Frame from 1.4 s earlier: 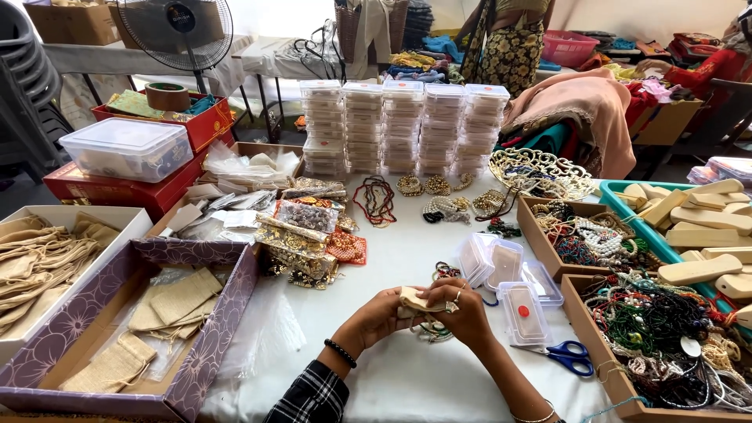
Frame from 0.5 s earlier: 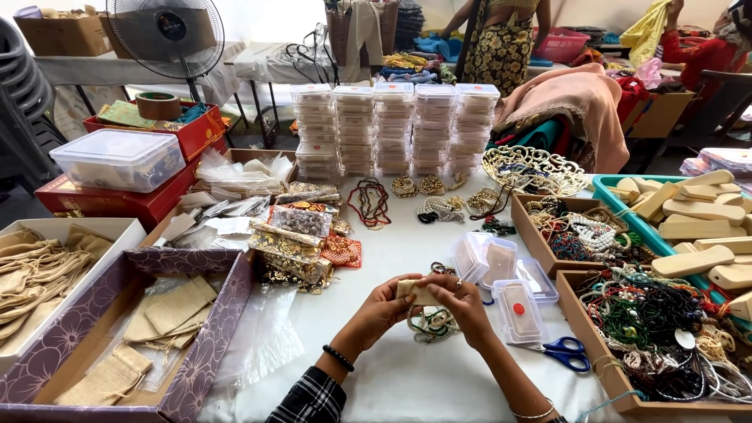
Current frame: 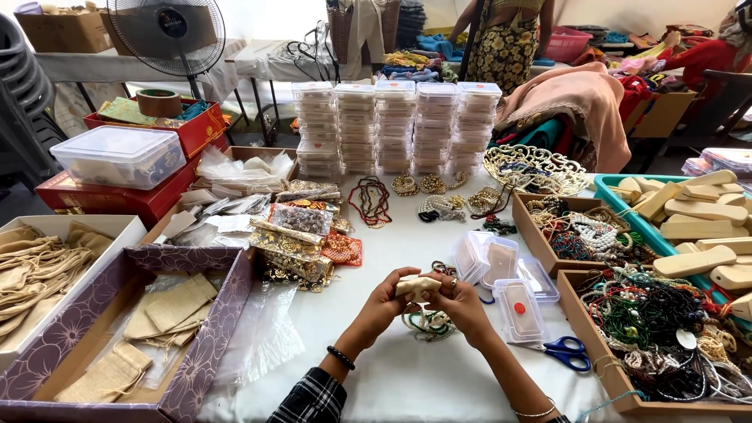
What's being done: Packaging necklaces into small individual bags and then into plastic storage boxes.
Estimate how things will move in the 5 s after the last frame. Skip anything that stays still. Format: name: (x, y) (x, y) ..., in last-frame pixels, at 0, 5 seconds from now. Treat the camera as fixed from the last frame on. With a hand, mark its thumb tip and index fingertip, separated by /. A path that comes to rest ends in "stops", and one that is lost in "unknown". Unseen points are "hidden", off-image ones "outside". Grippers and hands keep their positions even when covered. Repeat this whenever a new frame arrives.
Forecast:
left hand: (413, 294)/(421, 273) (197, 322)/(205, 257)

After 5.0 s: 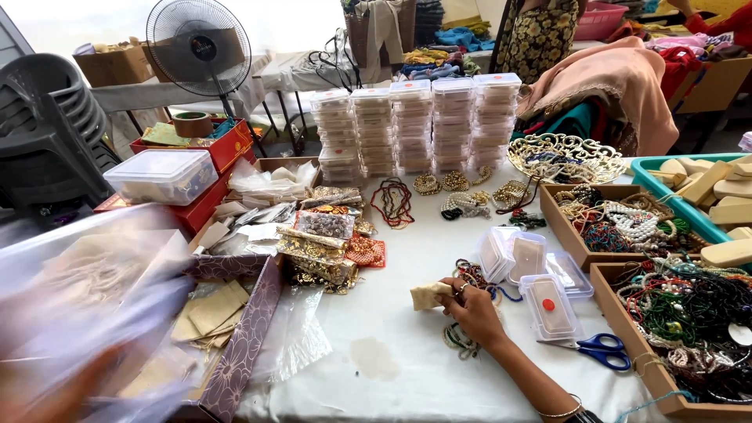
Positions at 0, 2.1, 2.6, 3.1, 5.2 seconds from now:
bunch of empty clear plastic boxes: (100, 294) (441, 229) stops

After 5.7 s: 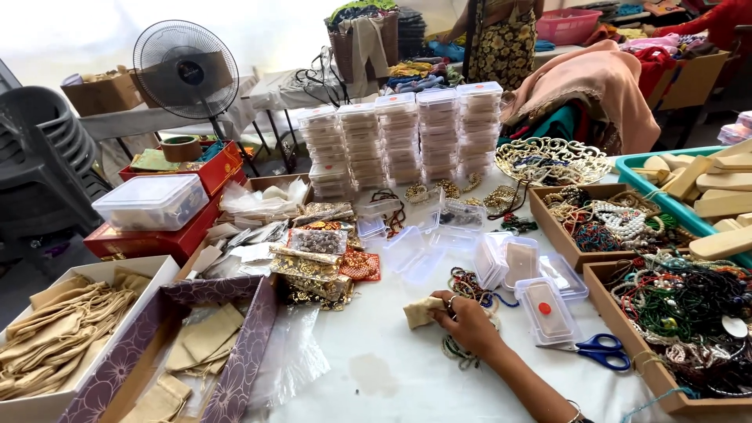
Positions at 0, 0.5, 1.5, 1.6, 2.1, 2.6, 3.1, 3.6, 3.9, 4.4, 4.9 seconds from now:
filled beige cloth pouch: (422, 311) (422, 312) (432, 313) (434, 311) (419, 314) (422, 316) (448, 277) (433, 291) (429, 295) (461, 275) (498, 259)
clear plastic box with red sticker: hidden hidden (407, 292) (407, 293) (396, 299) (395, 313) (410, 322) (428, 339) (428, 339) (437, 325) (427, 311)
right hand: (430, 313)/(431, 298) (430, 313)/(430, 298) (443, 309)/(435, 297) (442, 311)/(434, 300) (428, 311)/(424, 304) (429, 309)/(425, 303) (456, 275)/(449, 276) (444, 293)/(441, 278) (439, 294)/(438, 285) (467, 282)/(467, 268) (501, 269)/(487, 275)

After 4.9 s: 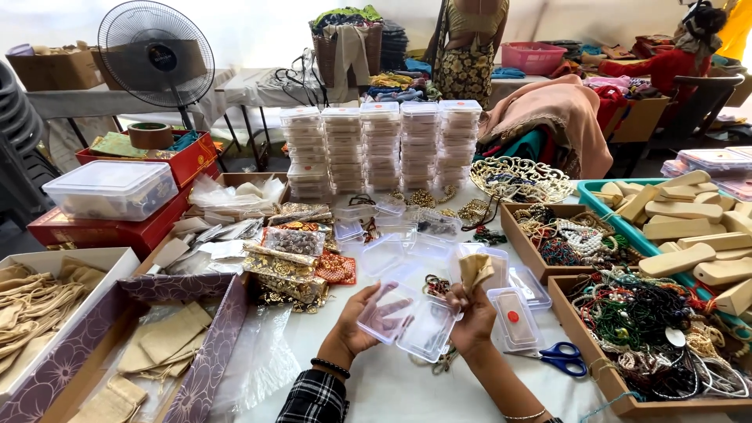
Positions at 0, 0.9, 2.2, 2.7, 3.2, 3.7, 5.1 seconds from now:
filled beige cloth pouch: (475, 271) (396, 337) (402, 328) (405, 324) (402, 304) (409, 300) hidden
clear plastic box with red sticker: (405, 320) (406, 353) (402, 330) (405, 323) (402, 302) (410, 299) (468, 263)
flat beige cloth pouch: (175, 333) (175, 333) (175, 333) (175, 333) (175, 333) (175, 333) (199, 309)
left hand: (378, 284)/(399, 288) (380, 281)/(416, 317) (399, 326)/(412, 288) (379, 288)/(412, 286) (400, 299)/(384, 268) (400, 292)/(389, 278) (207, 314)/(171, 260)
right hand: (477, 281)/(464, 287) (420, 333)/(410, 334) (426, 339)/(408, 292) (415, 323)/(413, 282) (413, 312)/(415, 281) (419, 306)/(424, 278) (431, 323)/(424, 314)

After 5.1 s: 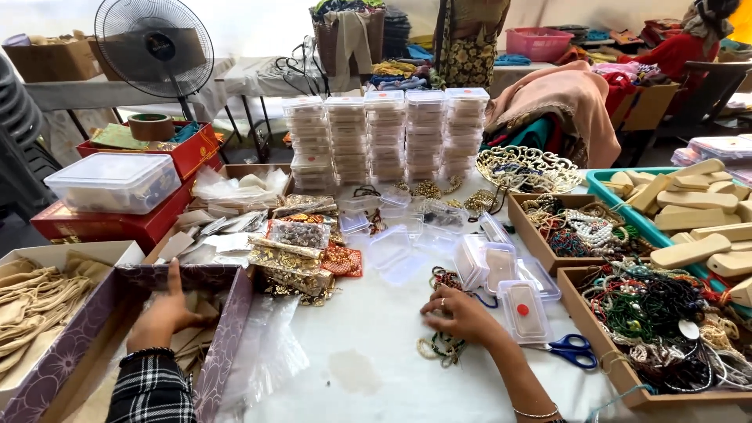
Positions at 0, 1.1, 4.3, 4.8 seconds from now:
flat beige cloth pouch: (197, 308) (181, 295) hidden (386, 294)
green and white bead necklace: (442, 347) (444, 330) hidden hidden
bunch of white and blue bead necklaces: (526, 172) (526, 172) (520, 125) (542, 53)
left hand: (206, 312)/(169, 258) (159, 268)/(162, 262) unknown
right hand: (432, 320)/(425, 311) (447, 293)/(447, 290) (529, 74)/(528, 69) outside

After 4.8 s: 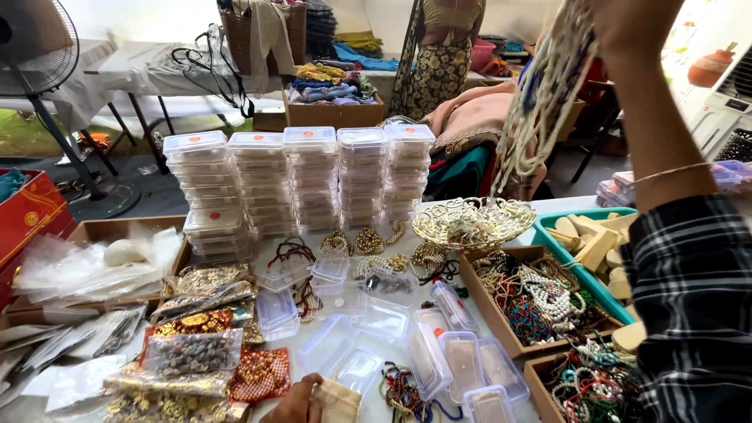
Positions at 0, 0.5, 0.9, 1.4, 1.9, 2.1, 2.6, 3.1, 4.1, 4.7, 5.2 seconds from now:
flat beige cloth pouch: (338, 402) outside outside (339, 411) (338, 407) (340, 409) (341, 408) (344, 411) outside outside outside
bunch of white and blue bead necklaces: (543, 100) (484, 250) (428, 390) (411, 403) (411, 403) (411, 403) (411, 403) (411, 403) outside outside outside
packed clear plastic box: (463, 364) (463, 364) (471, 363) (481, 360) (491, 358) (487, 358) (475, 336) (484, 344) stops
left hand: (311, 402)/(317, 377) (319, 399)/(319, 380) (316, 394)/(315, 375) (318, 398)/(320, 370) (319, 403)/(321, 370) (317, 403)/(319, 372) (318, 406)/(322, 373) (322, 405)/(325, 374) (321, 398)/(324, 383) outside/(398, 405) (371, 413)/(376, 402)

